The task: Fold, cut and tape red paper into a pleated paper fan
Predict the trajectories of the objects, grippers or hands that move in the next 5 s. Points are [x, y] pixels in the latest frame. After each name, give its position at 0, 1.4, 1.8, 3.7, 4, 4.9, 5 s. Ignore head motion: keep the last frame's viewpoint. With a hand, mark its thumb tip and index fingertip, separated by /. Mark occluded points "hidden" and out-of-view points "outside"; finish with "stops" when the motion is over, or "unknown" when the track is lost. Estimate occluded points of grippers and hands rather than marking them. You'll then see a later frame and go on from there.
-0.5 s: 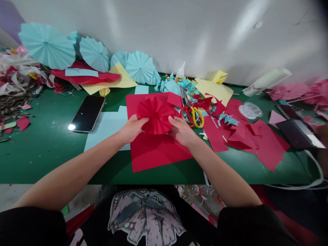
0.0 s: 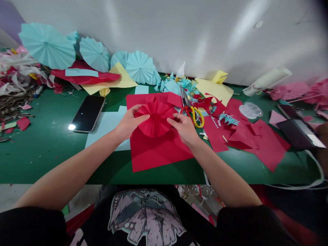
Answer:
left hand: [151, 115]/[148, 109] [154, 116]/[155, 118] [149, 113]/[149, 113] unknown
right hand: [166, 118]/[168, 119] [165, 121]/[163, 122] [162, 121]/[164, 124] [165, 117]/[165, 121] [162, 125]/[164, 122] unknown

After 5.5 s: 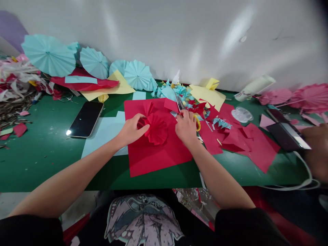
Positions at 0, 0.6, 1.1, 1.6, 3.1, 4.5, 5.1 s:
white tape roll: hidden [183, 115] [177, 106] [168, 95] [152, 96] [160, 99] [162, 98]
left hand: [148, 125]/[147, 120] [141, 119]/[143, 112] [149, 126]/[156, 116] [157, 104]/[164, 109] [157, 97]/[164, 84] [160, 115]/[159, 119] [156, 110]/[165, 117]
right hand: [179, 122]/[175, 119] [182, 117]/[179, 117] [190, 104]/[188, 110] [185, 76]/[179, 83] [162, 113]/[152, 90] [165, 105]/[160, 90] [177, 95]/[171, 85]

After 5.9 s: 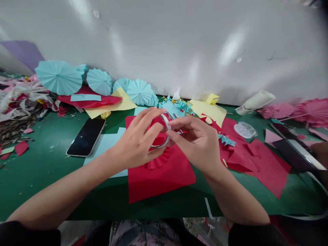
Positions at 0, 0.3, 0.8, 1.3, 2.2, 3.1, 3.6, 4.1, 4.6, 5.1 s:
white tape roll: [159, 131] [158, 130] [156, 129] [158, 130] [157, 123] [153, 121] [144, 115] [133, 124] [124, 131] hidden
left hand: [165, 142]/[165, 134] [160, 139]/[165, 131] [160, 138]/[165, 130] [158, 140]/[165, 136] [158, 132]/[158, 136] [160, 135]/[164, 133] [147, 121]/[147, 130] [133, 130]/[131, 135] [158, 139]/[157, 133] [154, 132]/[151, 130]
right hand: [168, 131]/[168, 127] [165, 135]/[169, 130] [167, 132]/[166, 128] [167, 135]/[173, 133] [172, 133]/[170, 139] [171, 130]/[161, 129] [166, 133]/[160, 138] [165, 140]/[154, 119] [163, 136]/[158, 113] [169, 131]/[168, 106]

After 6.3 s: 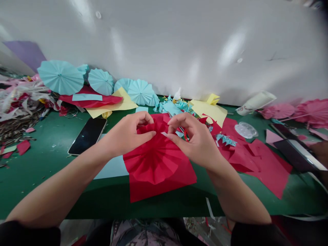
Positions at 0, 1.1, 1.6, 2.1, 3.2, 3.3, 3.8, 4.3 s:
red pleated paper fan: [153, 154] [158, 156] [154, 162] [155, 165] [155, 170] [155, 170] [155, 170] [154, 167]
short white tape strip: [165, 134] [172, 128] [161, 138] [162, 140] [161, 146] [161, 146] [162, 146] [165, 148]
left hand: [156, 132]/[152, 129] [159, 134]/[159, 132] [158, 136]/[160, 133] [157, 137]/[161, 136] [157, 141]/[164, 142] stops
right hand: [169, 133]/[169, 128] [175, 129]/[182, 107] [173, 137]/[170, 121] [169, 140]/[166, 117] [167, 144]/[162, 125] [168, 144]/[162, 125] [169, 144]/[161, 124] [171, 141]/[165, 124]

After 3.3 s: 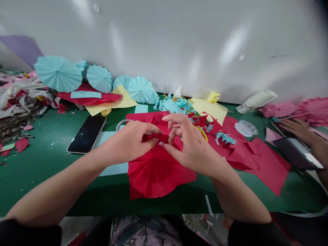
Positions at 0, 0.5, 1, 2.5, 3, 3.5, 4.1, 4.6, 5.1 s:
red pleated paper fan: [154, 167] [154, 168] [154, 165] [155, 162] [156, 159] [158, 158] [159, 159] [160, 153] [162, 153]
short white tape strip: [161, 143] [161, 144] [165, 146] [163, 146] [165, 145] [166, 146] [169, 146] [167, 143] hidden
left hand: [156, 139]/[164, 139] [156, 140]/[164, 139] [156, 138]/[163, 138] [153, 142]/[161, 138] [155, 140]/[163, 137] [162, 146]/[164, 136] [169, 146]/[164, 138] [167, 142]/[166, 139] [166, 140]/[162, 138]
right hand: [168, 142]/[161, 122] [169, 142]/[161, 122] [171, 139]/[165, 122] [174, 137]/[171, 125] [172, 138]/[172, 137] [171, 141]/[173, 147] [172, 139]/[173, 146] stops

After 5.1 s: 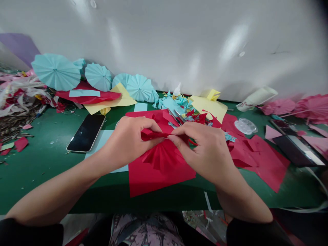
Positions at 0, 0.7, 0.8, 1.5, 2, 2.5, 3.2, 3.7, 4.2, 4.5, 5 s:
red pleated paper fan: [160, 150] [161, 151] [161, 151] [162, 150] [162, 151] [162, 150] [159, 155] [162, 148] [161, 152] [161, 156] [161, 162]
left hand: [164, 137]/[161, 135] [159, 137]/[162, 135] [159, 138]/[163, 137] [156, 137]/[161, 138] [160, 136]/[160, 136] [159, 134]/[161, 140] [157, 137]/[159, 139] [159, 135]/[159, 135] [158, 134]/[161, 134] [160, 136]/[163, 139] [161, 139]/[166, 143]
right hand: [173, 135]/[171, 142] [172, 136]/[168, 143] [171, 138]/[168, 143] [171, 136]/[167, 139] [169, 135]/[171, 140] [172, 137]/[169, 141] [170, 142]/[164, 145] [176, 136]/[172, 140] [172, 137]/[168, 141] [173, 138]/[169, 144] [172, 139]/[170, 145]

